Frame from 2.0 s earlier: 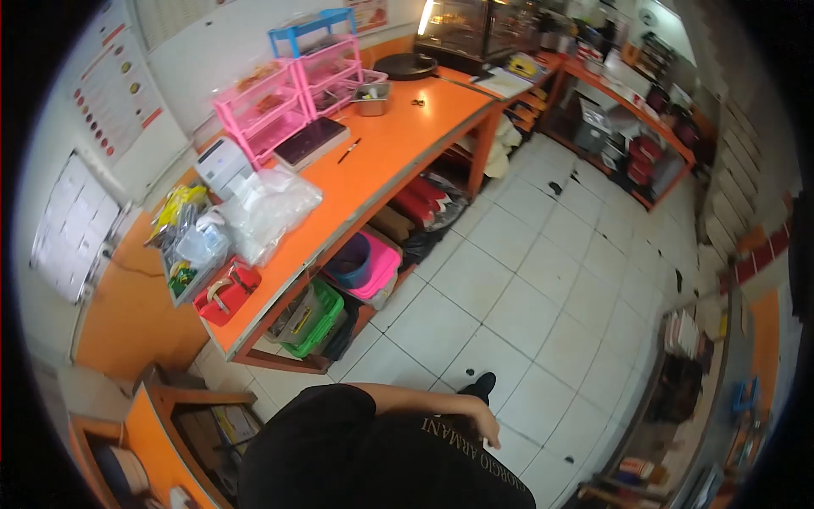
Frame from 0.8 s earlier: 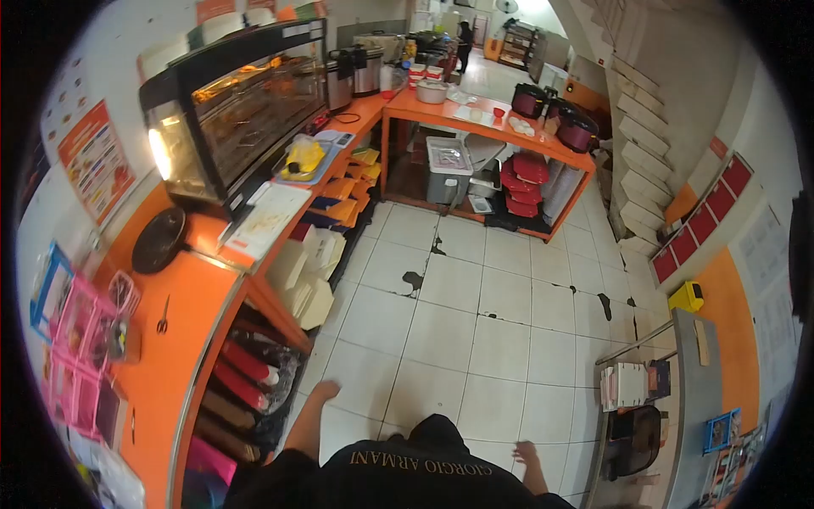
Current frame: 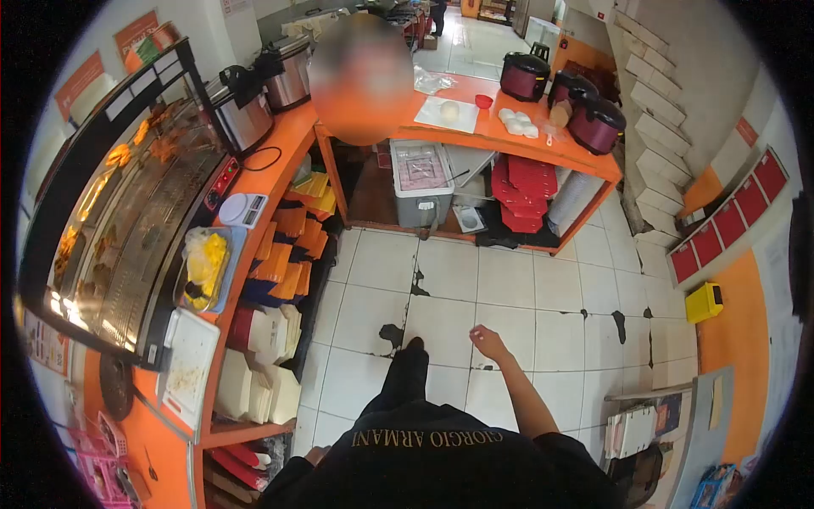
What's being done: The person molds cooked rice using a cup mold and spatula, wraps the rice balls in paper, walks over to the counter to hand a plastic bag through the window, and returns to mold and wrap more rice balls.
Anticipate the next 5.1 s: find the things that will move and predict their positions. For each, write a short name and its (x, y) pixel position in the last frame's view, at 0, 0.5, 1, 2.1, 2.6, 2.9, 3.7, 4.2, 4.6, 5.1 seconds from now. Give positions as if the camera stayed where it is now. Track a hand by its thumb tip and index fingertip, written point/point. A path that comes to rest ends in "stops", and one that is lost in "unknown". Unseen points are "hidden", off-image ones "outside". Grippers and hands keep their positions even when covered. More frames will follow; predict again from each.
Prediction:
left hand: (332, 444)/(330, 452) (402, 203)/(398, 214) (428, 133)/(430, 123) (432, 114)/(431, 112) (429, 111)/(425, 110) (437, 107)/(433, 100) (450, 106)/(445, 96) (436, 115)/(439, 115) stops
right hand: (471, 331)/(471, 330) (501, 346)/(504, 352) (485, 164)/(485, 165) (466, 130)/(464, 121) (472, 118)/(473, 123) (474, 116)/(477, 121) (466, 107)/(462, 105) (468, 121)/(465, 118) (468, 129)/(467, 127) (463, 118)/(463, 117)

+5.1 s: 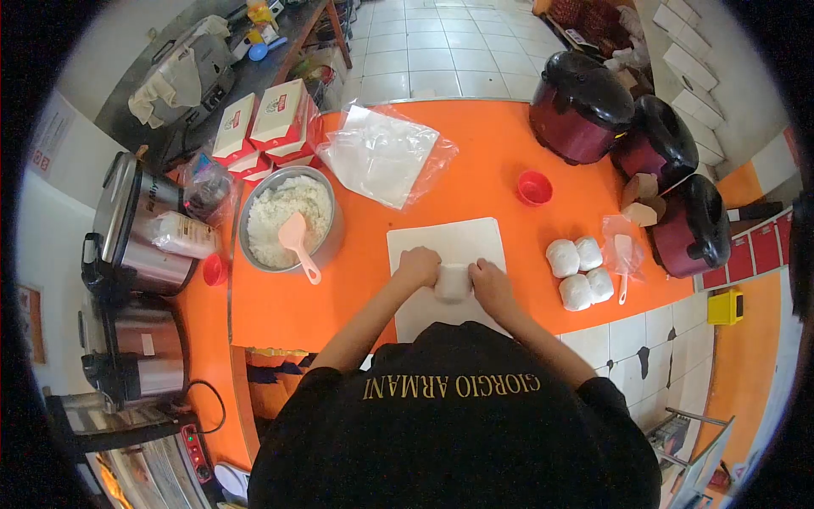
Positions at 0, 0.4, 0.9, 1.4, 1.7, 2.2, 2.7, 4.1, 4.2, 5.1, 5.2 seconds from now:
rice ball in white wrapping paper: (453, 281) (460, 291) (509, 292) (584, 221) (572, 217) (581, 215) (593, 211) (613, 214) (613, 214) (603, 208) (604, 211)
paper-wrapped rice ball: (562, 257) (562, 257) (562, 257) (562, 257) (562, 257) (564, 250) (585, 244) stops
paper-wrapped rice ball: (575, 291) (575, 291) (575, 291) (575, 291) (575, 291) (579, 288) (599, 279) stops
paper-wrapped rice ball: (599, 285) (599, 285) (599, 285) (599, 285) (599, 285) (599, 285) (599, 285) (619, 277) stops
left hand: (428, 276)/(430, 268) (446, 286)/(443, 279) (484, 286)/(503, 272) (485, 302)/(490, 283) (459, 310)/(458, 294) (588, 301)/(579, 245) (605, 289)/(600, 236) (593, 295)/(586, 235) (594, 292)/(587, 232) (563, 304)/(557, 268) (523, 305)/(508, 275)
right hand: (475, 276)/(475, 272) (467, 287)/(476, 278) (528, 274)/(497, 263) (595, 206)/(589, 209) (574, 201)/(580, 205) (578, 234)/(581, 210) (604, 232)/(606, 210) (617, 292)/(631, 268) (617, 291)/(631, 267) (582, 209)/(595, 186) (563, 200)/(575, 177)

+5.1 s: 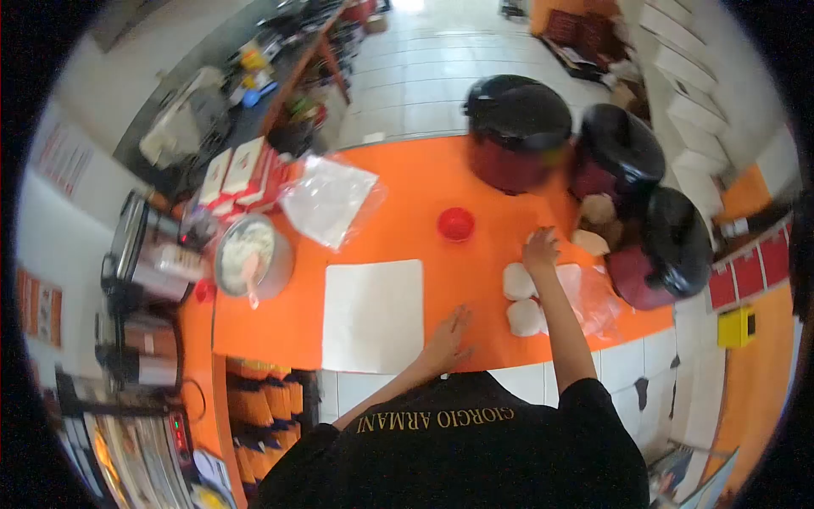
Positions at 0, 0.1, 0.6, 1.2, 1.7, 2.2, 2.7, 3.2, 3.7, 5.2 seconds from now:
red cup mold: (455, 225) (455, 225) (283, 312) (221, 305) (239, 294) (219, 278) (270, 269) (245, 267) (242, 269) (225, 254)
pink rice spatula: (251, 274) (251, 274) (251, 274) (245, 262) (248, 269) (241, 242) (252, 260) (243, 260) (235, 264) (232, 245)
left hand: (473, 344)/(467, 308) (425, 342)/(411, 313) (244, 332)/(249, 307) (204, 313)/(201, 295) (223, 297)/(209, 271) (199, 286)/(181, 257) (242, 281)/(232, 250) (226, 276)/(213, 247) (227, 279)/(212, 249) (214, 272)/(196, 236)
right hand: (521, 244)/(534, 219) (486, 238)/(499, 213) (270, 310)/(269, 297) (246, 257)/(253, 248) (241, 273)/(248, 264) (238, 244)/(245, 237) (253, 261)/(260, 262) (243, 268)/(254, 264) (239, 276)/(245, 273) (229, 252)/(236, 271)

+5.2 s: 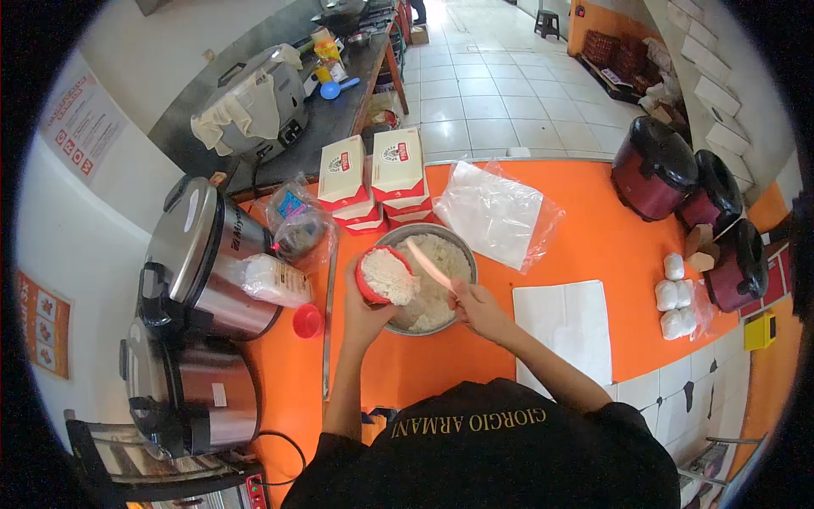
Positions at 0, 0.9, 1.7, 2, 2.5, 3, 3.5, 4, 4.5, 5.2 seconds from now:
red cup mold: (382, 276) (390, 288) (390, 295) (372, 285) (373, 305) (572, 336) (581, 329) (638, 326) (640, 319) (640, 319)
pink rice spatula: (431, 266) (434, 292) (423, 274) (423, 283) (418, 279) (428, 287) stops
rice ball in white wrapping paper: hidden hidden hidden hidden hidden (553, 338) (553, 338) (553, 338) (550, 343) (548, 354)
left hand: (408, 305)/(368, 251) (410, 316)/(373, 266) (414, 318)/(372, 269) (400, 299)/(347, 271) (412, 326)/(341, 282) (486, 400)/(487, 324) (541, 394)/(545, 384) (536, 387)/(535, 382) (529, 393)/(536, 382) (533, 360)/(521, 350)
right hand: (455, 278)/(450, 302) (453, 300)/(454, 330) (438, 283)/(448, 296) (443, 297)/(434, 320) (420, 290)/(430, 275) (576, 325)/(573, 312) (574, 338)/(592, 304) (627, 341)/(648, 322) (608, 376)/(606, 372) (604, 348)/(603, 357)

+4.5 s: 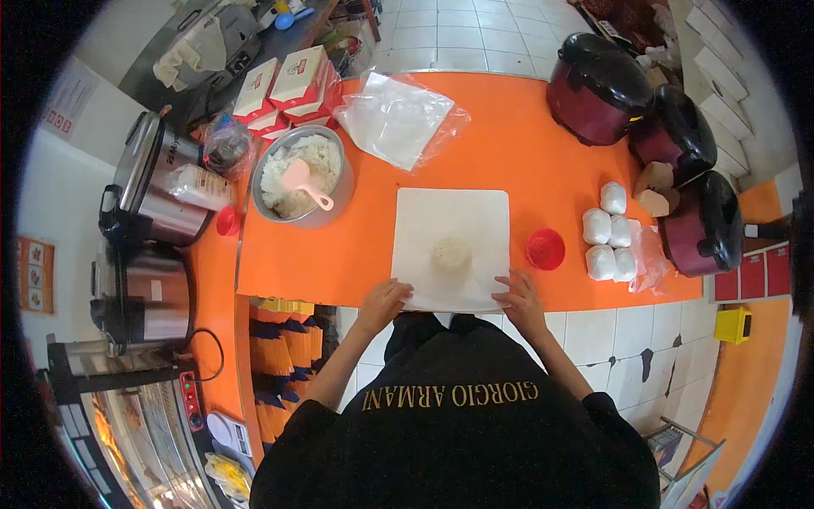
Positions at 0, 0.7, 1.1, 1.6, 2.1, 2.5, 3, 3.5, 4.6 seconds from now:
rice ball in white wrapping paper: (452, 256) (450, 268) (453, 261) (453, 252) (450, 277) (449, 276) (447, 270) (461, 283) (548, 185)
left hand: (403, 299)/(408, 287) (407, 262)/(394, 249) (452, 273)/(448, 241) (445, 267)/(436, 226) (415, 284)/(424, 277) (418, 287)/(425, 277) (428, 264)/(431, 249) (453, 278)/(456, 269) (465, 297)/(463, 269)
right hand: (501, 300)/(496, 295) (499, 266)/(502, 278) (495, 291)/(495, 286) (488, 219)/(485, 207) (483, 286)/(481, 282) (482, 287)/(480, 278) (469, 267)/(470, 263) (466, 286)/(470, 276) (553, 161)/(563, 168)

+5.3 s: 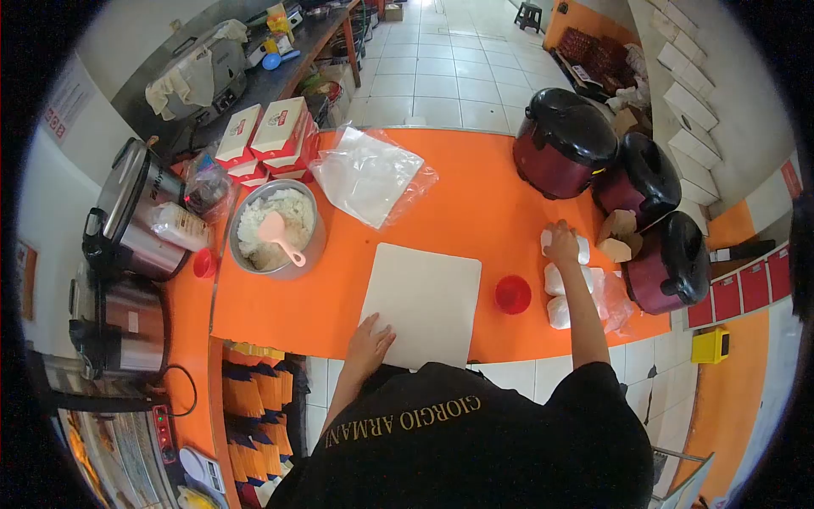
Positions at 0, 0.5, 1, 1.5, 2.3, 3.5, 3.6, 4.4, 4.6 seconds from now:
red cup mold: (513, 294) (513, 294) (513, 288) (249, 293) (219, 242) (269, 237) (267, 238) (257, 233) (261, 229)
pink rice spatula: (277, 234) (277, 234) (277, 234) (277, 234) (266, 232) (265, 240) (265, 240) (265, 233) (276, 217)
left hand: (392, 334)/(388, 326) (393, 331)/(388, 322) (395, 330)/(394, 316) (258, 312)/(242, 273) (220, 255)/(215, 233) (272, 254)/(262, 219) (270, 253)/(262, 218) (263, 246)/(249, 214) (268, 243)/(251, 213)
right hand: (550, 240)/(550, 224) (576, 244)/(582, 230) (497, 304)/(511, 299) (281, 242)/(289, 232) (262, 237)/(272, 229) (267, 244)/(282, 244) (260, 247)/(274, 248) (280, 247)/(286, 245) (287, 228)/(296, 226)

